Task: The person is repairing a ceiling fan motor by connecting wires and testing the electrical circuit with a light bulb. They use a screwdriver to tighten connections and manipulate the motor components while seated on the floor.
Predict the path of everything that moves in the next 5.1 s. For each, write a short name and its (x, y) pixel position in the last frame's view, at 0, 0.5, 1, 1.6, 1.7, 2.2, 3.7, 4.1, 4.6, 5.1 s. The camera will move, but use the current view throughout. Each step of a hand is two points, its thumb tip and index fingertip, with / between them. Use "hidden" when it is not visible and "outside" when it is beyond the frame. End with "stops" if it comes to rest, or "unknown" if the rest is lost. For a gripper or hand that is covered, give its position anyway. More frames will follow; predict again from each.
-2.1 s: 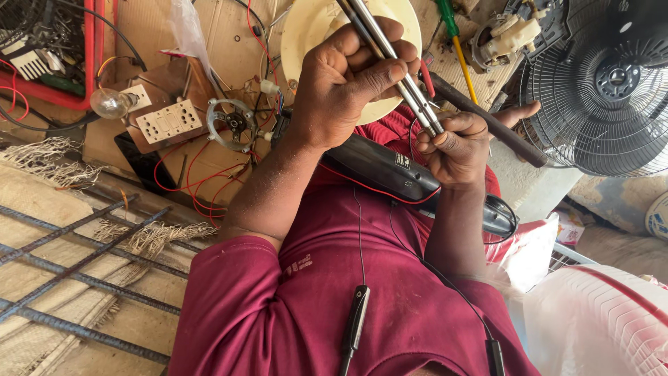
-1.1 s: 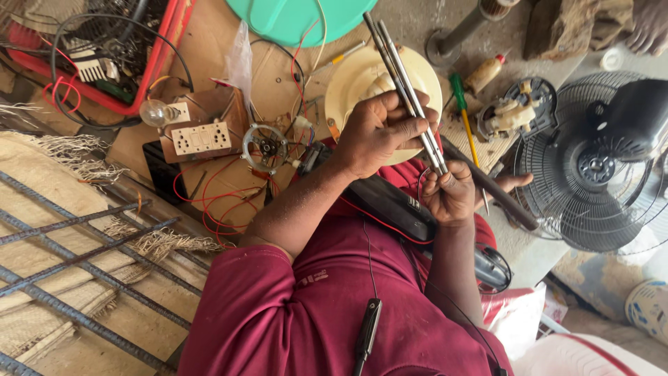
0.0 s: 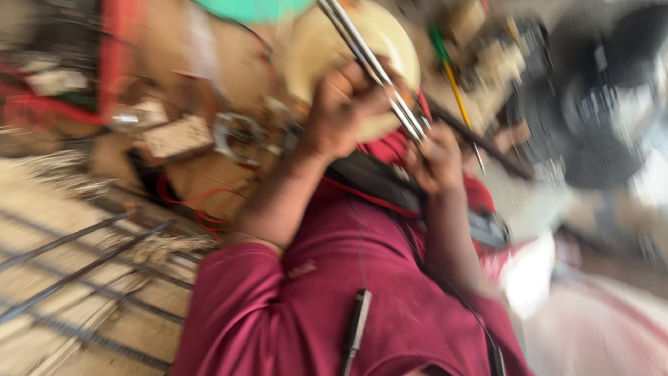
bundle of steel rods: (374, 67) outside outside outside outside outside hidden hidden hidden hidden
left hand: (387, 91)/(388, 66) (95, 39)/(70, 9) outside outside outside outside unknown
right hand: (426, 145)/(424, 137) (433, 122)/(431, 110) (436, 114)/(435, 105) (440, 109)/(438, 100) (440, 108)/(439, 99) (441, 108)/(441, 99) (460, 110)/(462, 113) (407, 128)/(408, 129) (406, 135)/(404, 134) (406, 133)/(403, 134)

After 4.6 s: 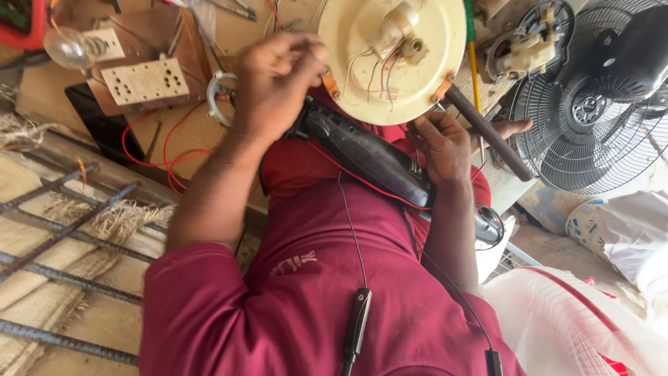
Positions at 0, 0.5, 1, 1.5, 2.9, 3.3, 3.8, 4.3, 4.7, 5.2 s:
cream ceiling fan motor: (390, 50) (405, 41) (377, 58) (397, 37) (402, 45) (369, 27) (369, 27) (362, 34) stops
white cylindrical capacitor: (395, 28) (397, 14) (400, 4) outside outside outside outside outside stops
left hand: (319, 51)/(321, 42) (414, 28)/outside (401, 26)/(381, 8) (428, 4)/outside outside outside outside (375, 7)/outside (388, 11)/outside (395, 24)/outside
right hand: (423, 119)/(420, 117) (423, 117)/(417, 116) (436, 89)/(448, 71) (411, 60)/(434, 34) (407, 60)/(432, 34) (441, 73)/(441, 57) (422, 102)/(421, 93) (411, 100)/(409, 95) (408, 99)/(406, 94) (414, 101)/(411, 97)

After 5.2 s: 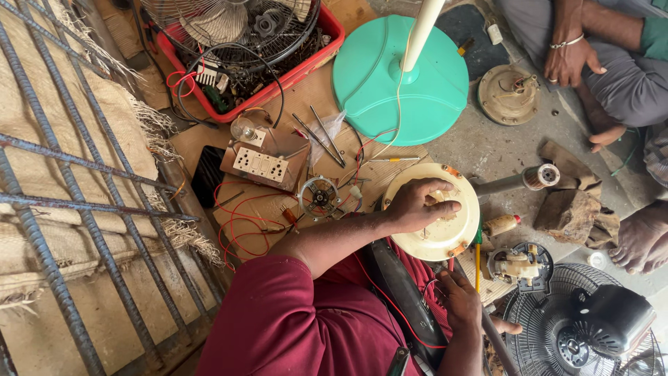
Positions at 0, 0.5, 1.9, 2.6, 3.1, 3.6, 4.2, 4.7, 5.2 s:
cream ceiling fan motor: (431, 211) (437, 214) (447, 214) stops
left hand: (457, 211)/(451, 191) (461, 209)/(457, 190) (459, 212)/(453, 191) (439, 224)/(435, 215) (430, 223)/(431, 213) (428, 226)/(429, 229) (430, 223)/(429, 225) (436, 218)/(431, 219) (431, 222)/(427, 228)
right hand: (445, 277)/(443, 274) (446, 276)/(442, 274) (471, 278)/(464, 272) (474, 276)/(500, 267) (506, 289)/(496, 263) (499, 293)/(527, 297) (489, 287)/(507, 283) (484, 284)/(500, 275) (485, 287)/(497, 277)

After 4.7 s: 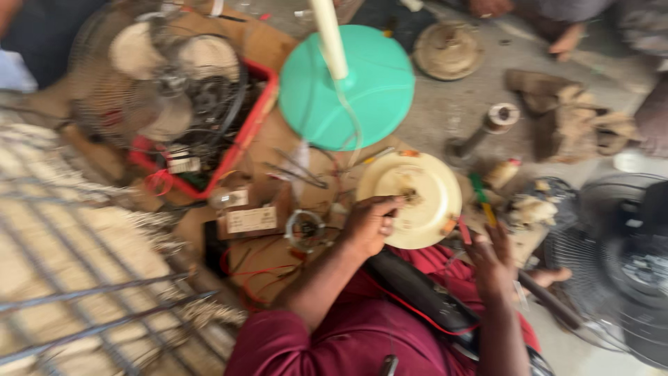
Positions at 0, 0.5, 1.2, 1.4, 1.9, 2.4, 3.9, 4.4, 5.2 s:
cream ceiling fan motor: (409, 200) (409, 200) (409, 200) (409, 200) (409, 200) (409, 200) (415, 194) (403, 185) (312, 150)
left hand: (398, 200)/(395, 202) (394, 205)/(394, 212) (392, 205)/(399, 214) (401, 207)/(406, 213) (400, 205)/(403, 212) (386, 206)/(384, 213) (433, 211)/(422, 165) (409, 186)/(402, 172) (323, 152)/(310, 148)
right hand: (480, 237)/(496, 219) (481, 239)/(494, 222) (478, 237)/(488, 222) (476, 237)/(485, 221) (475, 231)/(479, 218) (472, 228)/(475, 217) (468, 242)/(473, 227) (459, 246)/(465, 230) (446, 243)/(452, 229)

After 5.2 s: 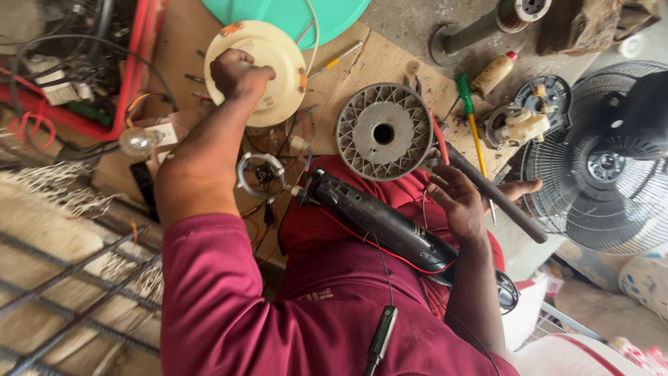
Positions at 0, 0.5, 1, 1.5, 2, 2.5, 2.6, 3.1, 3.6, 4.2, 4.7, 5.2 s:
cream ceiling fan motor: (256, 73) (262, 82) (279, 59) stops
dusty beige ceiling fan motor: outside outside outside outside outside (438, 89) (443, 82) (423, 94) (465, 99) (463, 90) (481, 99) (483, 102)
small yellow tester screwdriver: hidden (490, 160) (490, 160) (490, 160) (490, 160) (490, 160) (490, 160) (490, 160) (490, 160) (474, 148) (483, 147) (453, 142)
left hand: (271, 73)/(253, 68) (330, 131)/(300, 83) (386, 213)/(375, 182) (394, 225)/(386, 192) (402, 179)/(383, 150) (343, 126)/(337, 102) (346, 121)/(342, 99) (396, 106)/(396, 90) (423, 103)/(423, 89) (432, 99)/(426, 93) (447, 125)/(451, 70) (453, 108)/(446, 86)
right hand: (433, 189)/(438, 169) (500, 94)/(494, 87) outside outside (548, 22)/(519, 23) (433, 142)/(424, 128) (439, 147)/(429, 121) (462, 151)/(456, 154) (410, 136)/(424, 109) (476, 146)/(479, 142) (507, 135)/(506, 133) (468, 152)/(461, 138)

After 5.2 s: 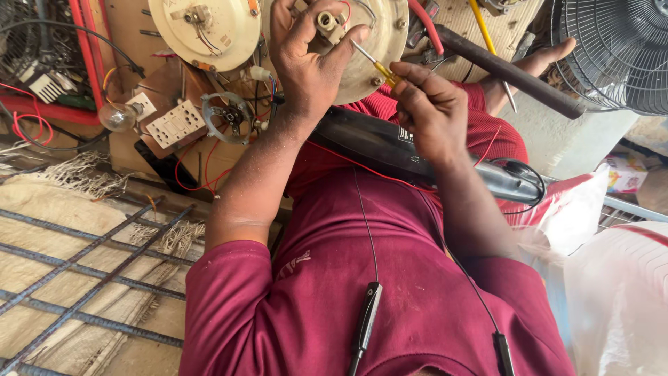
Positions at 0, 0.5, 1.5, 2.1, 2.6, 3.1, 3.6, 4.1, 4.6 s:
dusty beige ceiling fan motor: (334, 31) (331, 32) (314, 29) (311, 33) (319, 37) (323, 37) (349, 30) (345, 25) (328, 54)
small yellow tester screwdriver: (386, 73) (377, 69) (373, 61) (381, 59) (392, 12) outside (410, 13) (480, 27) (406, 19)
left hand: (366, 31)/(341, 9) (359, 35)/(337, 14) (354, 23)/(327, 0) (346, 26)/(318, 2) (349, 34)/outside (348, 47)/(338, 3) (370, 19)/outside (367, 22)/outside (343, 76)/(328, 9)
right hand: (402, 82)/(395, 65) (386, 80)/(387, 64) (382, 67)/(381, 75) (399, 72)/(389, 80) (346, 14)/(350, 29) (372, 12)/(376, 18) (379, 16)/(381, 36) (439, 18)/(440, 39) (369, 33)/(373, 4)

